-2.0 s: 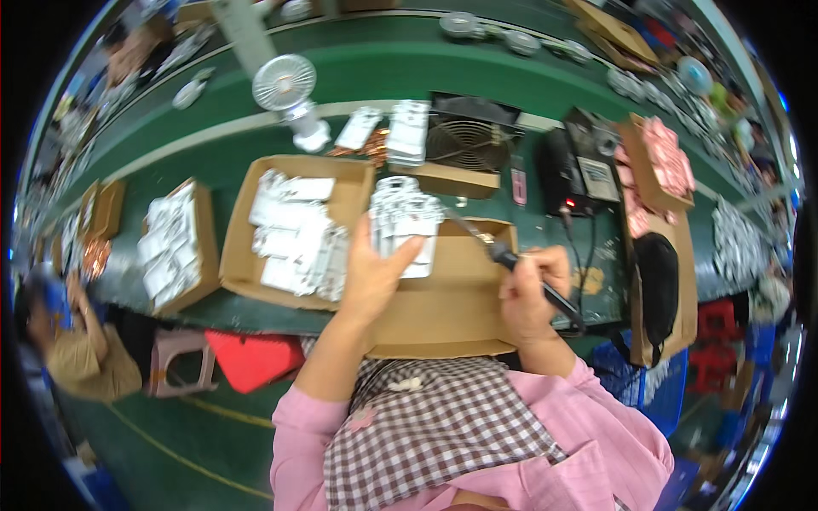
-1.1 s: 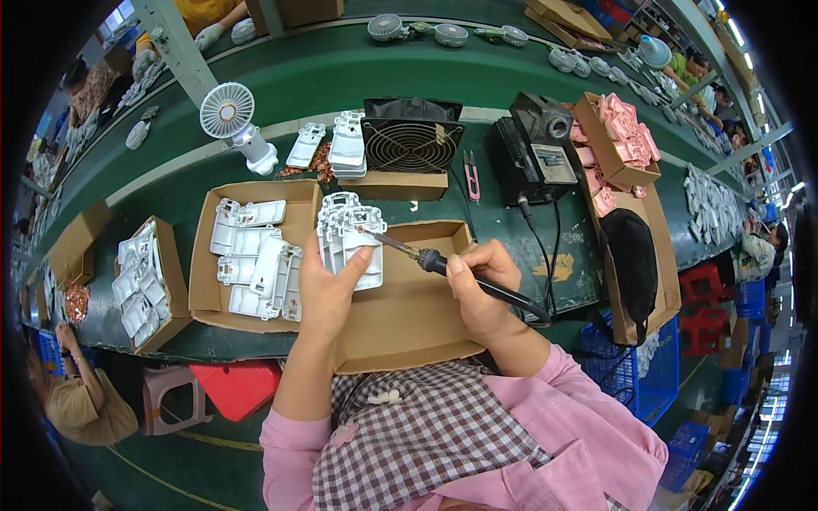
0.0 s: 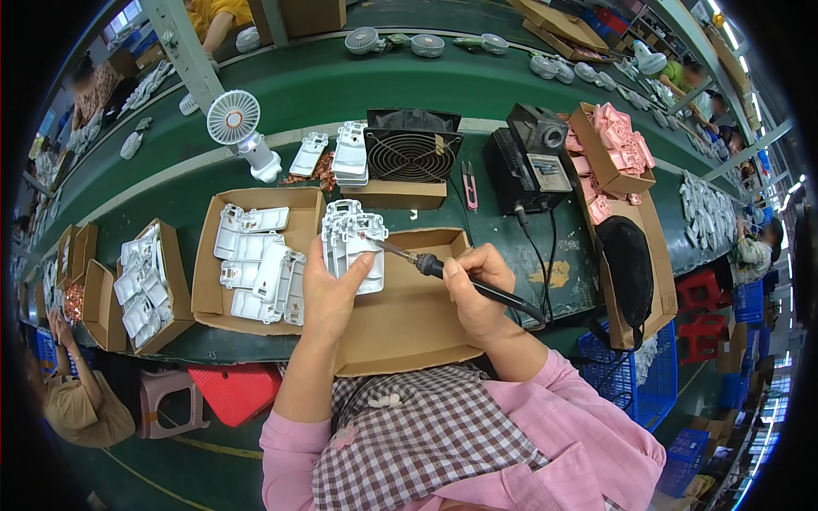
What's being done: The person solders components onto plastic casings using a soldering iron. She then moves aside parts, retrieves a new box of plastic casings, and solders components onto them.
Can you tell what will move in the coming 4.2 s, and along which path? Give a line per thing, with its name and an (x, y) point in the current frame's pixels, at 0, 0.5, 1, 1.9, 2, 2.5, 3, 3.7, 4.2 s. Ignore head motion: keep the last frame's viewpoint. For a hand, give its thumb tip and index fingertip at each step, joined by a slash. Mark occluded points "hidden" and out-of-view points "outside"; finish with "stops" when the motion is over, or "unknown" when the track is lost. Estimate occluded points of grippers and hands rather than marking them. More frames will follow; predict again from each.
stack of white plastic casings: (353, 243) (358, 245) (359, 245) (352, 248) (351, 248) (351, 249) (354, 250) (351, 251) (330, 218)
left hand: (369, 254)/(350, 233) (372, 259)/(348, 235) (373, 258)/(352, 234) (357, 255)/(355, 241) (356, 255)/(353, 239) (356, 253)/(352, 240) (361, 255)/(358, 244) (359, 258)/(353, 240) (362, 234)/(341, 211)
right hand: (448, 264)/(460, 270) (448, 265)/(458, 269) (447, 263)/(458, 269) (444, 268)/(451, 274) (441, 269)/(450, 275) (439, 269)/(448, 275) (441, 269)/(448, 272) (444, 268)/(450, 272) (423, 246)/(427, 249)

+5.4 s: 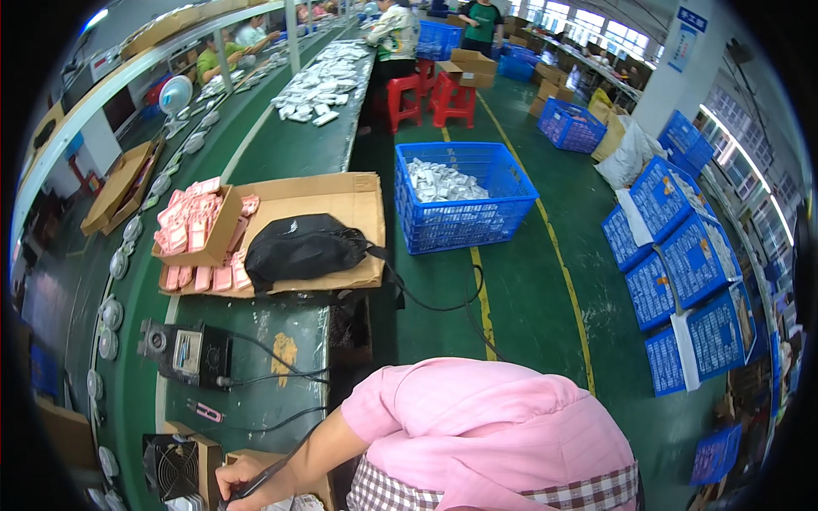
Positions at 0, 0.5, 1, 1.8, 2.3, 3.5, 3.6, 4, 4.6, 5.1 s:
right hand: (239, 510)/(235, 496) (241, 510)/(244, 498) (237, 508)/(240, 498) (238, 507)/(244, 498) (239, 502)/(245, 495) (247, 499)/(253, 491) stops

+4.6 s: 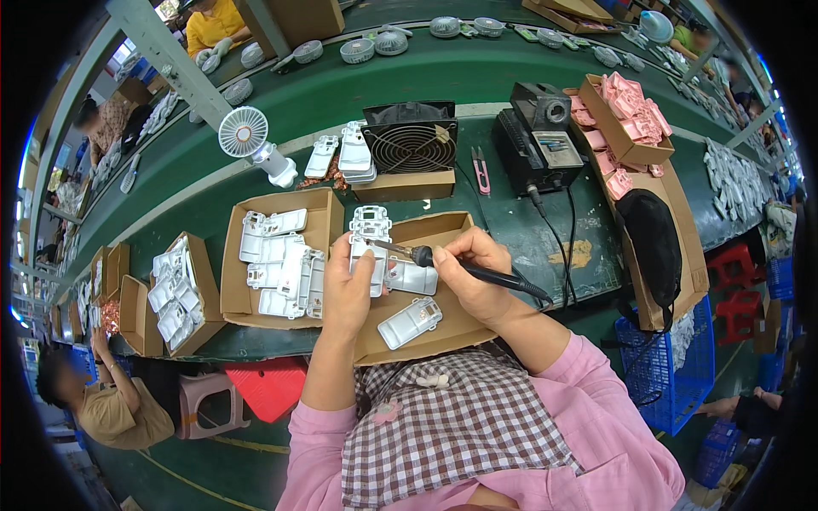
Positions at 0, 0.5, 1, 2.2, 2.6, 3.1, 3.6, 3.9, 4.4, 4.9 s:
black soldering iron: (438, 261) (439, 261) (452, 254) (465, 247) (458, 242) (459, 243) (471, 239) (455, 260) (444, 265) (441, 265)
stack of white plastic casings: (371, 245) (373, 247) (370, 243) (460, 470) (414, 469) (349, 480) (349, 268) (373, 257) stops
left hand: (370, 252)/(371, 234) (373, 253)/(372, 234) (376, 255)/(362, 227) outside outside outside (355, 267)/(361, 255) (370, 249)/(382, 246) stops
right hand: (435, 254)/(446, 259) (436, 253)/(447, 258) (452, 248)/(460, 252) (455, 238)/(460, 240) (453, 238)/(461, 238) (458, 237)/(464, 239) (474, 234)/(479, 233) (456, 256)/(462, 256) (444, 260)/(451, 262) (442, 259)/(449, 263)

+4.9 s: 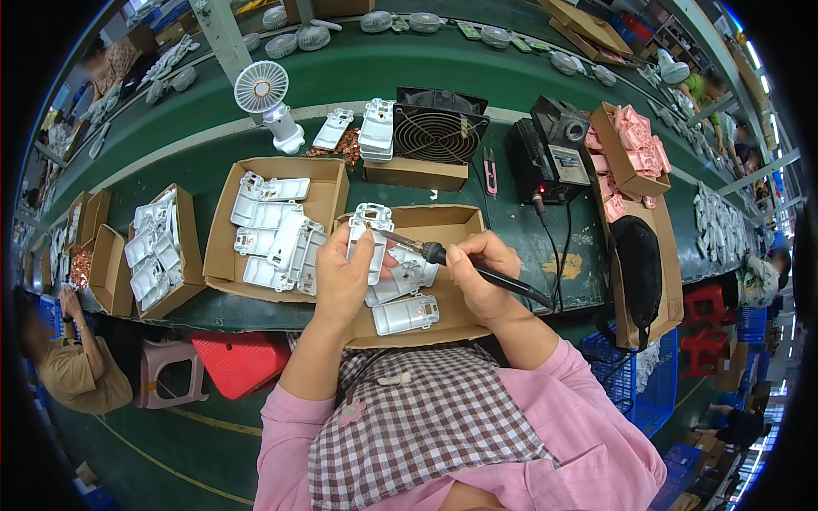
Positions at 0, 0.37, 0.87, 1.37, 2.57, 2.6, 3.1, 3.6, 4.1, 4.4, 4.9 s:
black soldering iron: (447, 258) (447, 257) (449, 255) (448, 254) (463, 245) (464, 245) (462, 244) (461, 245) (489, 260) (462, 252) (455, 249)
stack of white plastic casings: (369, 239) (368, 239) (372, 243) (373, 244) (394, 283) stops
stack of white plastic casings: hidden hidden hidden hidden (286, 235) (286, 235) (251, 217) (226, 215) hidden hidden hidden
left hand: (370, 230)/(381, 230) (369, 231)/(382, 229) (374, 234)/(386, 230) (374, 235)/(387, 231) (297, 249)/(284, 225) (299, 250)/(286, 224) (250, 231)/(245, 215) (222, 230)/(216, 214) (245, 242)/(227, 187) (228, 241)/(236, 224) (238, 248)/(238, 226)
right hand: (450, 253)/(455, 257) (449, 252)/(454, 257) (453, 248)/(460, 254) (450, 248)/(457, 254) (466, 237)/(471, 244) (464, 237)/(470, 244) (462, 236)/(467, 244) (463, 238)/(467, 243) (451, 245)/(450, 246) (436, 236)/(442, 247) (427, 236)/(435, 245)

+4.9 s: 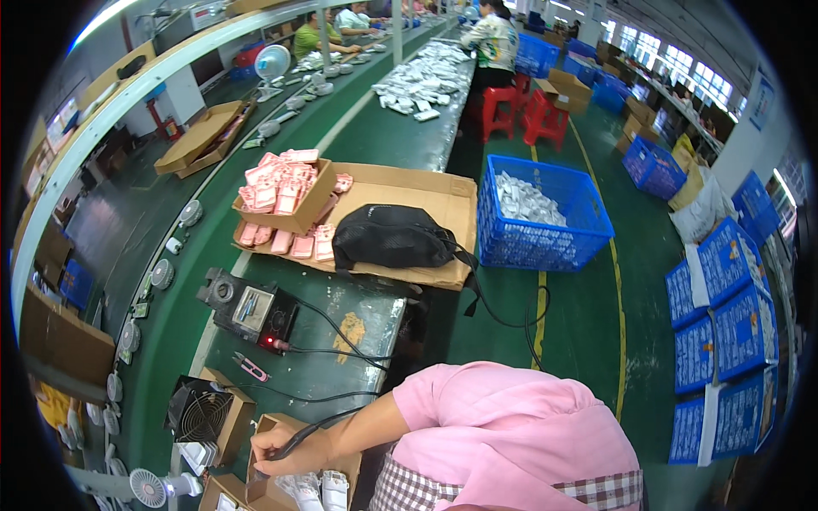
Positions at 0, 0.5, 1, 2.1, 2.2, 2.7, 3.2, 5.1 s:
stack of white plastic casings: hidden hidden hidden outside outside outside (254, 486) (257, 483)
left hand: outside outside outside outside outside outside (261, 481)/(250, 476) (266, 479)/(255, 476)
right hand: (262, 471)/(273, 464) (264, 467)/(276, 462) (264, 465)/(274, 461) (271, 449)/(277, 447) (270, 449)/(277, 447) (268, 438)/(276, 436) (278, 453)/(282, 447) unknown

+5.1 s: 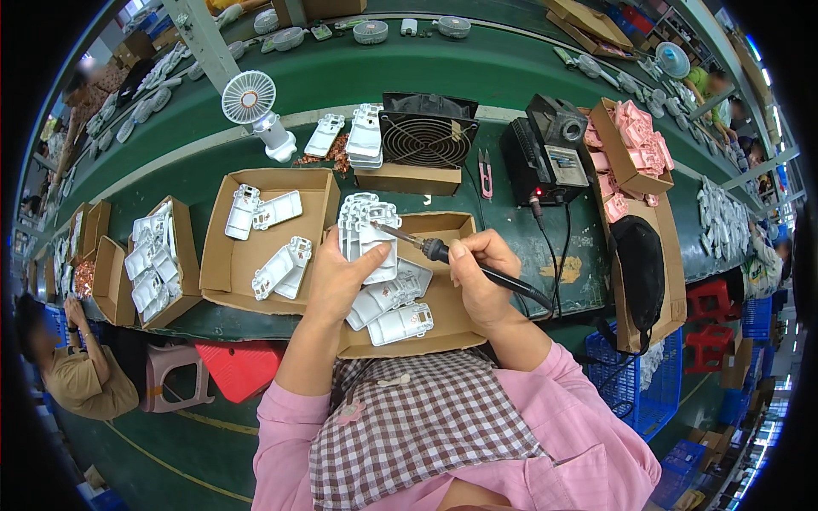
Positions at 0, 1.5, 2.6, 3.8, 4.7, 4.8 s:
left hand: (386, 245)/(373, 227) (368, 232)/(361, 222) (373, 235)/(367, 225) (375, 235)/(377, 234) (366, 236)/(366, 233) (364, 235)/(365, 233)

